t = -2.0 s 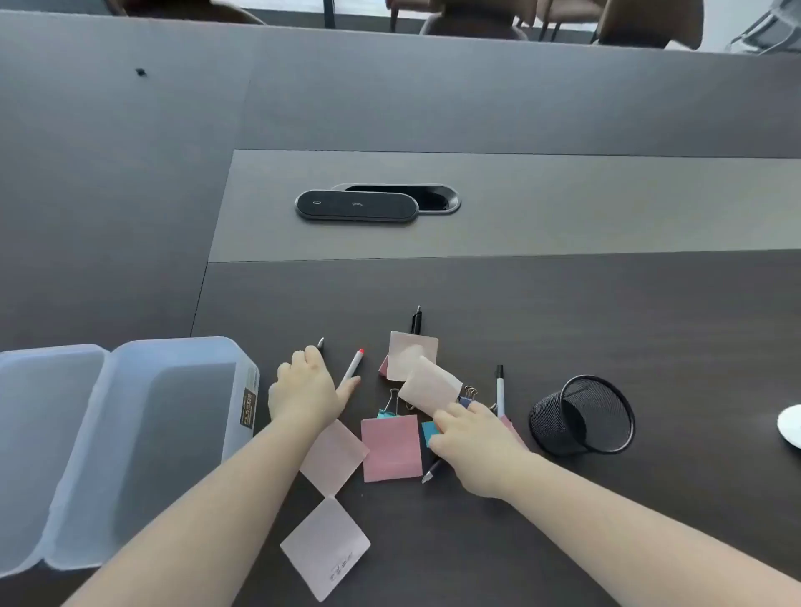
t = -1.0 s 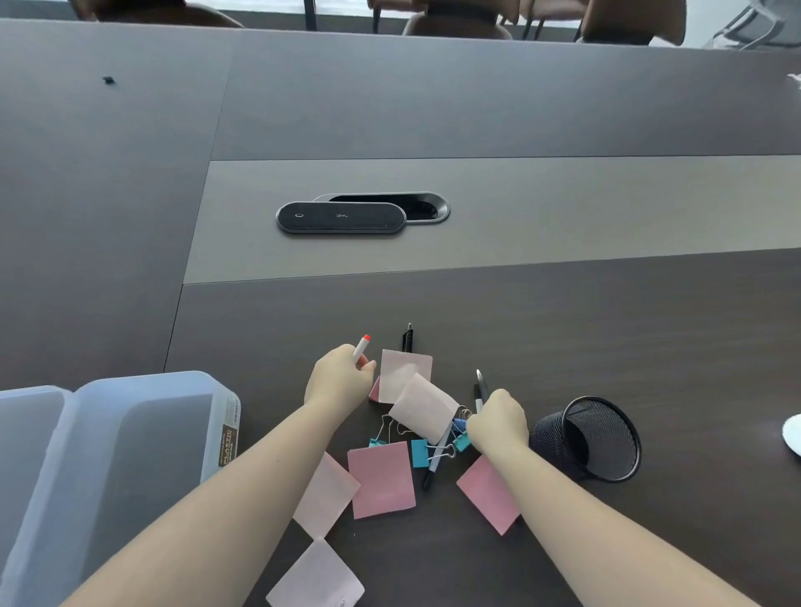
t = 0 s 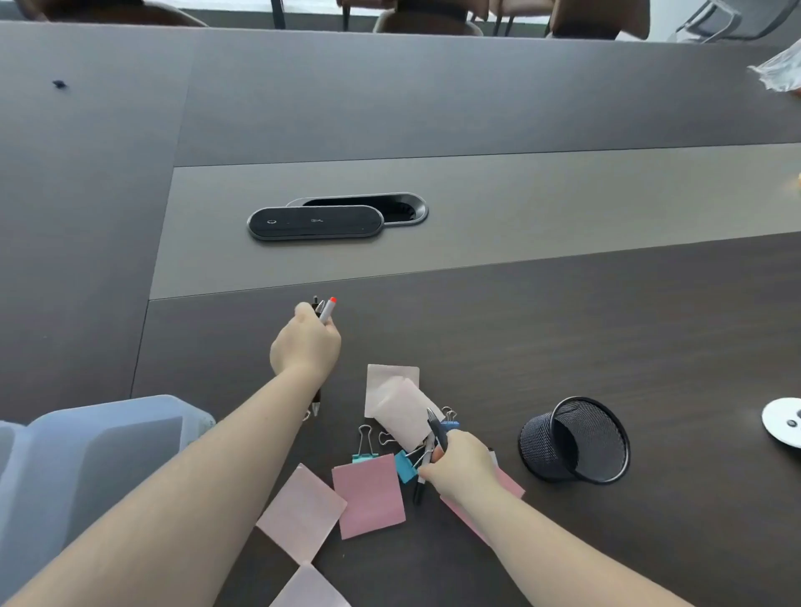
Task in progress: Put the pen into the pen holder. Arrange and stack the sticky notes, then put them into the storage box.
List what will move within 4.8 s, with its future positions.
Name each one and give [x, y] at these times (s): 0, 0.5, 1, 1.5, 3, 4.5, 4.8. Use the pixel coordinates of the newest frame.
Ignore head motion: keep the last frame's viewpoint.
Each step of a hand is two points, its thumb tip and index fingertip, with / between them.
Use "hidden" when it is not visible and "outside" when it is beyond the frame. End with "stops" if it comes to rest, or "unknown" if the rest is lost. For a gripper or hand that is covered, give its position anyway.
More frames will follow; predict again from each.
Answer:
white pen with red tip: [327, 312] [299, 359] [278, 364] [297, 414] [583, 351] hidden [583, 431]
black pens: [315, 350] [272, 428] [252, 448] hidden [603, 356] hidden [566, 389]
clear pen with black grip: [439, 434] [392, 437] [488, 427] [479, 422] [648, 379] [596, 384] [596, 384]
white marker with black cap: [493, 459] [493, 459] [482, 487] [471, 514] [763, 404] hidden hidden
left hand: [317, 312]/[309, 325] [306, 362]/[294, 379] [286, 378]/[269, 391] [302, 444]/[288, 445] [634, 345]/[613, 381] [383, 339]/[385, 342] [294, 405]/[292, 400]
right hand: [430, 462]/[443, 461] [388, 458]/[389, 458] [491, 451]/[502, 447] [469, 448]/[477, 453] [620, 366]/[634, 394] [559, 364]/[530, 365] [444, 395]/[431, 387]

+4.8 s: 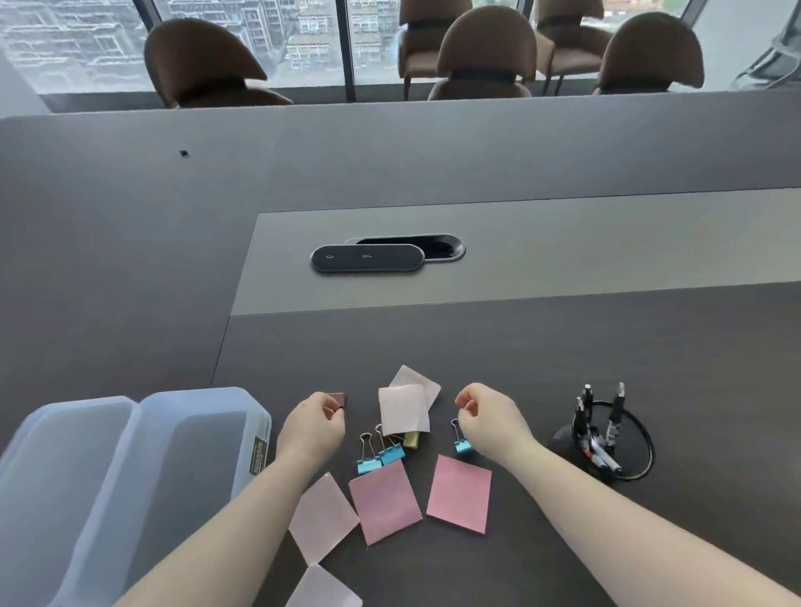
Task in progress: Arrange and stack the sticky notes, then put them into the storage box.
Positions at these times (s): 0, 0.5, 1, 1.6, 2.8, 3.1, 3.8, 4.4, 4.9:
pale pink sticky notes: [403, 408] [404, 408] [425, 381] [418, 394] [463, 502] [459, 497] [453, 513] [431, 506] [390, 515]
pink sticky note: [386, 502] [386, 502] [386, 502] [386, 502] [386, 502] [403, 518] [398, 512] [331, 510] hidden
pale pink sticky note: [323, 519] [323, 519] [323, 519] [330, 520] [376, 512] [397, 509] [390, 506] [316, 536] outside
pale sticky note with writing: [324, 589] [324, 589] [324, 589] [324, 589] [324, 589] [324, 589] [324, 589] [324, 589] outside
left hand: [335, 408]/[334, 405] [332, 411]/[317, 417] [320, 426]/[308, 430] [331, 527]/[310, 463] [385, 501]/[375, 500] [404, 501]/[394, 483] [381, 501]/[377, 470] [311, 517]/[310, 504] outside/[311, 595]
right hand: [467, 410]/[457, 403] [407, 407]/[434, 407] [435, 378]/[441, 387] [438, 394]/[435, 362] [487, 480]/[476, 485] [486, 488]/[475, 473] [452, 515]/[469, 472] [450, 493]/[458, 492] [403, 503]/[411, 503]

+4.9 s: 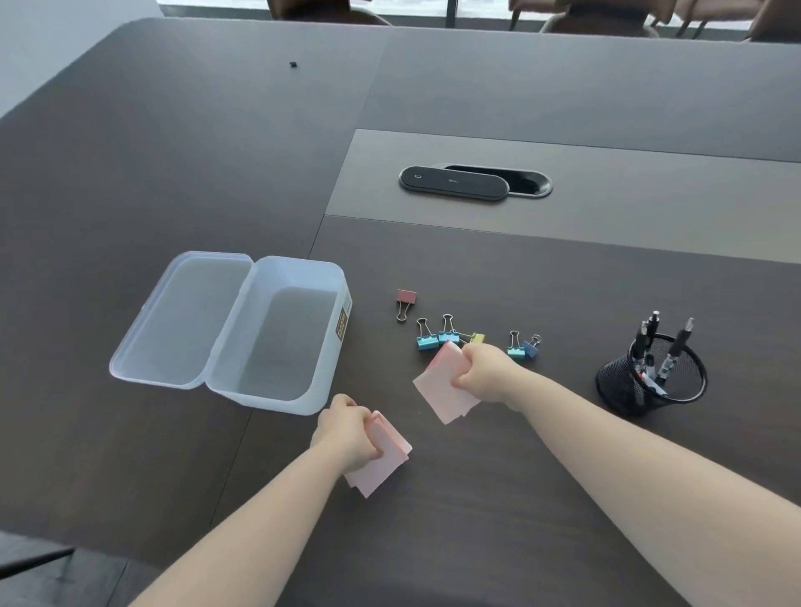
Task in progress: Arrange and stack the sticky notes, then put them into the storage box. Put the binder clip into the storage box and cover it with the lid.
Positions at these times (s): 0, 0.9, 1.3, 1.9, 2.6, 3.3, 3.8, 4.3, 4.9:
pale pink sticky notes: [446, 384] [449, 367] [446, 366] [447, 369] [450, 366] [445, 362] [326, 245] [305, 300] [300, 310]
left hand: [377, 450]/[370, 432] [431, 380]/[448, 353] [444, 342]/[450, 343] [431, 342]/[439, 353] [433, 336]/[442, 351] [425, 363]/[432, 359] [295, 245]/[306, 253] [284, 293]/[279, 297] [267, 295]/[274, 291]
right hand: [458, 378]/[466, 377] [468, 374]/[463, 357] [453, 381]/[466, 363] [449, 384]/[465, 363] [454, 380]/[458, 352] [467, 375]/[453, 357] [492, 330]/[482, 306] [463, 336]/[459, 318] [460, 326]/[457, 319]

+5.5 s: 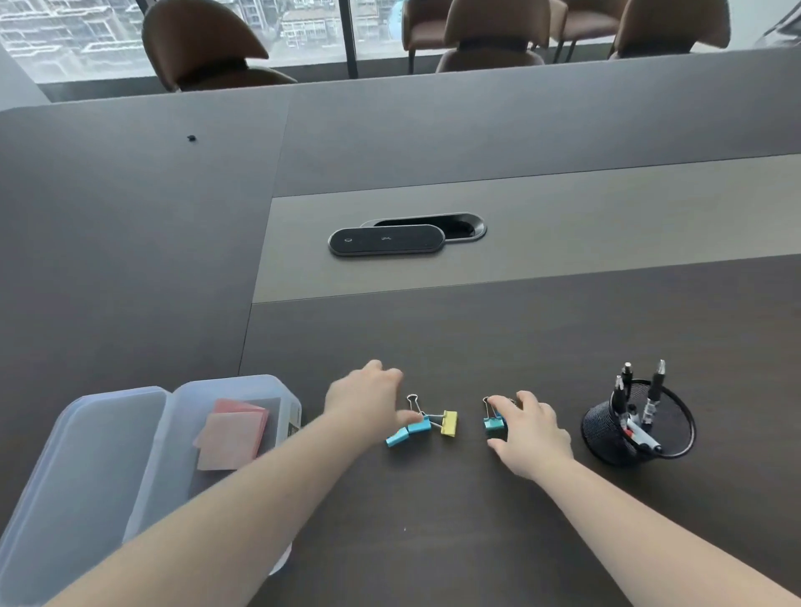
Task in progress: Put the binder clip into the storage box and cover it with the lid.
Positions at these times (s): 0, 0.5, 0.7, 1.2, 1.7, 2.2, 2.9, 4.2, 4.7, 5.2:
pink binder clip: [361, 386] [361, 386] [361, 386] [361, 386] [361, 386] [361, 386] [372, 385] hidden [213, 514] [213, 514]
yellow binder clip: [448, 423] [448, 423] [448, 423] [448, 423] [448, 423] [448, 423] [430, 397] [235, 508] [260, 534] [260, 534]
turquoise binder clip: [419, 426] [419, 426] [419, 426] [398, 411] [377, 397] [355, 382] hidden hidden [200, 488] [200, 488]
small teal binder clip: [494, 424] [483, 428] [482, 427] [521, 397] [492, 418] hidden hidden hidden [244, 492] [244, 492]
translucent storage box lid: [78, 488] [78, 488] [78, 488] [78, 488] [78, 488] [78, 488] [78, 488] [78, 488] [78, 488] [111, 489]
left hand: [423, 411]/[393, 391] [393, 426]/[391, 413] [387, 422]/[390, 412] [453, 433]/[421, 411] [415, 412]/[406, 407] [361, 373]/[347, 379] [368, 385]/[362, 375] [193, 503]/[193, 521] [156, 458]/[154, 484] [83, 439]/[57, 435]
right hand: [490, 433]/[490, 400] [477, 426]/[486, 416] [477, 424]/[482, 418] [510, 393]/[528, 398] [497, 416]/[492, 408] [499, 413]/[492, 410] [434, 396]/[442, 392] [222, 532]/[216, 518] [244, 449]/[227, 454] [300, 427]/[292, 434]

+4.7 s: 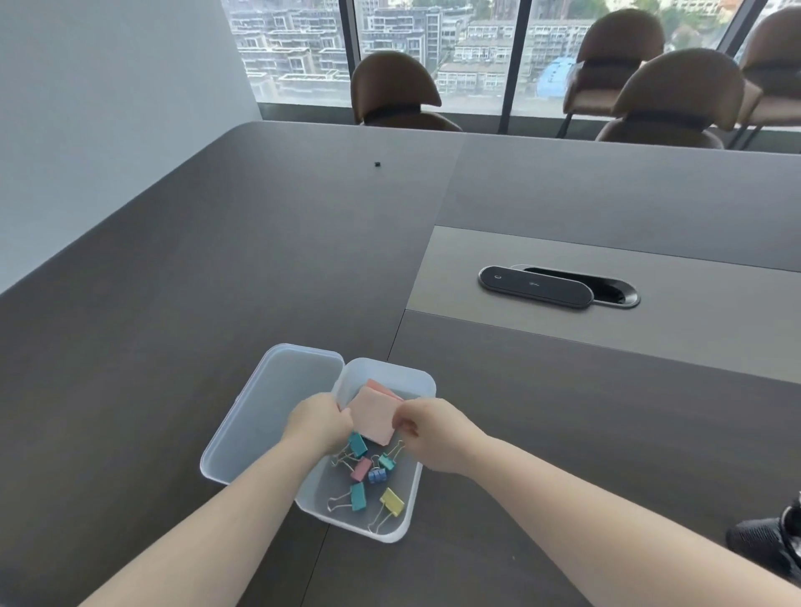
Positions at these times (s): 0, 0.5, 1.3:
translucent storage box lid: [268, 407] [289, 421] [281, 397]
left hand: [340, 408]/[335, 427] [285, 375]/[266, 367] [245, 323]/[239, 347]
right hand: [411, 425]/[392, 425] [451, 424]/[439, 429] [448, 433]/[444, 438]

